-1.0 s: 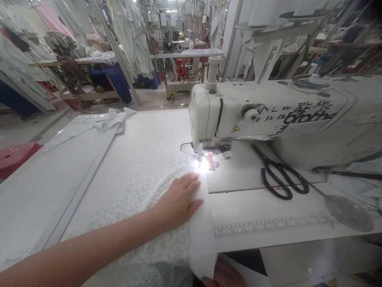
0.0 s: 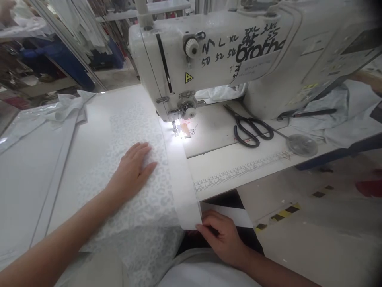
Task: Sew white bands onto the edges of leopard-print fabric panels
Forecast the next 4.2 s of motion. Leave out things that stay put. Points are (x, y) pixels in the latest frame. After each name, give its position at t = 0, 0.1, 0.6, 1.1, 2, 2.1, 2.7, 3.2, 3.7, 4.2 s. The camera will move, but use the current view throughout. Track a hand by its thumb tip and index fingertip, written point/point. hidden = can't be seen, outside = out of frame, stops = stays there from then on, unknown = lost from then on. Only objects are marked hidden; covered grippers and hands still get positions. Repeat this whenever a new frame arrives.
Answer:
leopard-print fabric panel: (141, 191) (142, 190) (122, 184) (114, 189) (130, 182) (125, 179) (125, 178) (125, 178) (128, 173) (128, 177)
white fabric band: (182, 179) (182, 179) (180, 177) (176, 178) (175, 169) (173, 168) (179, 174) (181, 178) stops
right hand: (201, 225)/(202, 236) (200, 225)/(204, 236) (207, 231)/(191, 230) (194, 213)/(186, 221) (179, 143)/(172, 148) (184, 152)/(171, 151) (197, 229)/(196, 234) (204, 242)/(206, 246) (206, 242)/(210, 254) (214, 241)/(211, 245)

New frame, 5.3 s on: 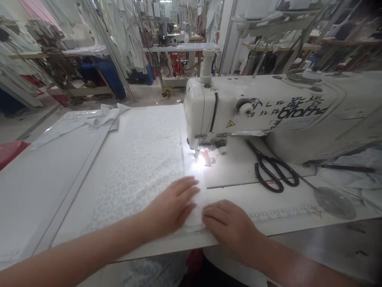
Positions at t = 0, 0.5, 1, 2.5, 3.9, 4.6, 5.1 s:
leopard-print fabric panel: (143, 163) (144, 152) (144, 140) (168, 212) (151, 207) (152, 212) (117, 248)
white fabric band: (194, 167) (187, 151) (184, 135) (137, 166) (130, 157) (127, 156) (108, 196)
black scissors: (270, 167) (270, 167) (270, 167) (270, 167) (270, 167) (266, 169) (277, 274)
left hand: (192, 202)/(200, 189) (190, 194)/(198, 182) (190, 171)/(197, 162) unknown
right hand: (210, 221)/(203, 227) (205, 184)/(198, 188) (203, 169)/(196, 166) (202, 188)/(197, 169) (205, 177)/(199, 161) (271, 176)/(274, 170) outside/(263, 283)

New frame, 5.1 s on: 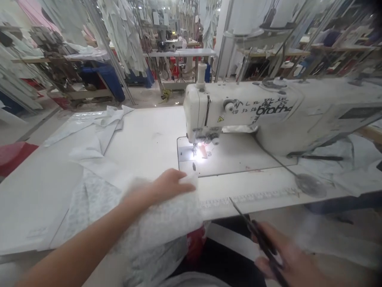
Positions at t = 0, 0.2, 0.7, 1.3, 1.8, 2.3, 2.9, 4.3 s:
leopard-print fabric panel: (131, 219) (111, 218) (104, 244) (107, 241) (103, 239) (106, 237) (104, 227) (109, 255)
white fabric band: (122, 179) (126, 190) (130, 210) (132, 211) (127, 209) (131, 212) (131, 203) (142, 224)
black scissors: (258, 235) (238, 252) (227, 272) (235, 270) (223, 266) (216, 265) (251, 240) (261, 159)
left hand: (193, 183)/(188, 187) (198, 211)/(197, 216) (205, 250)/(206, 254) (195, 232)/(194, 238) (189, 226)/(185, 228) (196, 238)/(190, 246) (214, 214)/(215, 209) outside
right hand: (252, 260)/(247, 243) (236, 271)/(235, 250) outside outside (220, 283)/(232, 281) (213, 283)/(224, 286) (243, 251)/(256, 254) outside/(229, 274)

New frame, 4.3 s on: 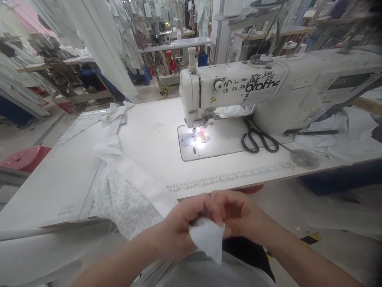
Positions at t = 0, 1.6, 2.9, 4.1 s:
leopard-print fabric panel: (125, 203) (162, 242) hidden hidden
leopard-print fabric panel with patch: hidden hidden (155, 200) (153, 191)
white fabric band: (238, 218) (238, 218) (238, 218) (197, 197)
left hand: (223, 234)/(222, 229) (141, 252)/(142, 249) (176, 189)/(181, 170) (199, 176)/(206, 170)
right hand: (216, 234)/(221, 219) (201, 219)/(194, 224) (199, 213)/(195, 201) (212, 242)/(204, 229)

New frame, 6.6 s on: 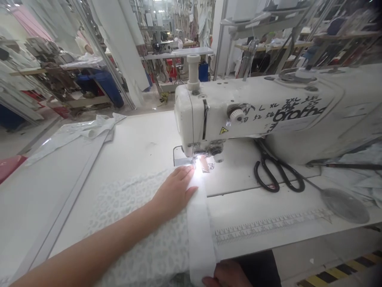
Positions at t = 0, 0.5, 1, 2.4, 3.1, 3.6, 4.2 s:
leopard-print fabric panel with patch: (146, 227) (144, 227) (139, 226) (147, 222) (135, 218) (141, 210) (139, 202)
white fabric band: (200, 223) (199, 220) (198, 225) (196, 223) (197, 227) (196, 202) (197, 194)
left hand: (196, 187)/(197, 172) (194, 184)/(196, 170) (196, 210)/(199, 189) (163, 201)/(163, 180) (193, 241)/(198, 211) (189, 190)/(192, 171) (193, 217)/(199, 193)

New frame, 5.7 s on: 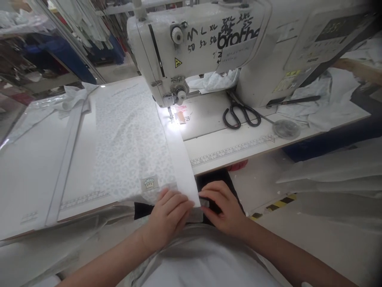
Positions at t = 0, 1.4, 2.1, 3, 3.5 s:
leopard-print fabric panel with patch: (133, 151) (122, 130) (121, 119) (123, 108) (123, 108)
white fabric band: (181, 159) (165, 129) (159, 116) (156, 108) (156, 106)
left hand: (188, 206)/(194, 206) (167, 151)/(174, 143) (166, 141)/(170, 131) (162, 133)/(172, 128) (162, 129)/(171, 126)
right hand: (205, 205)/(200, 199) (180, 163)/(175, 170) (173, 134)/(171, 141) (174, 128)/(169, 131) (175, 128)/(172, 128)

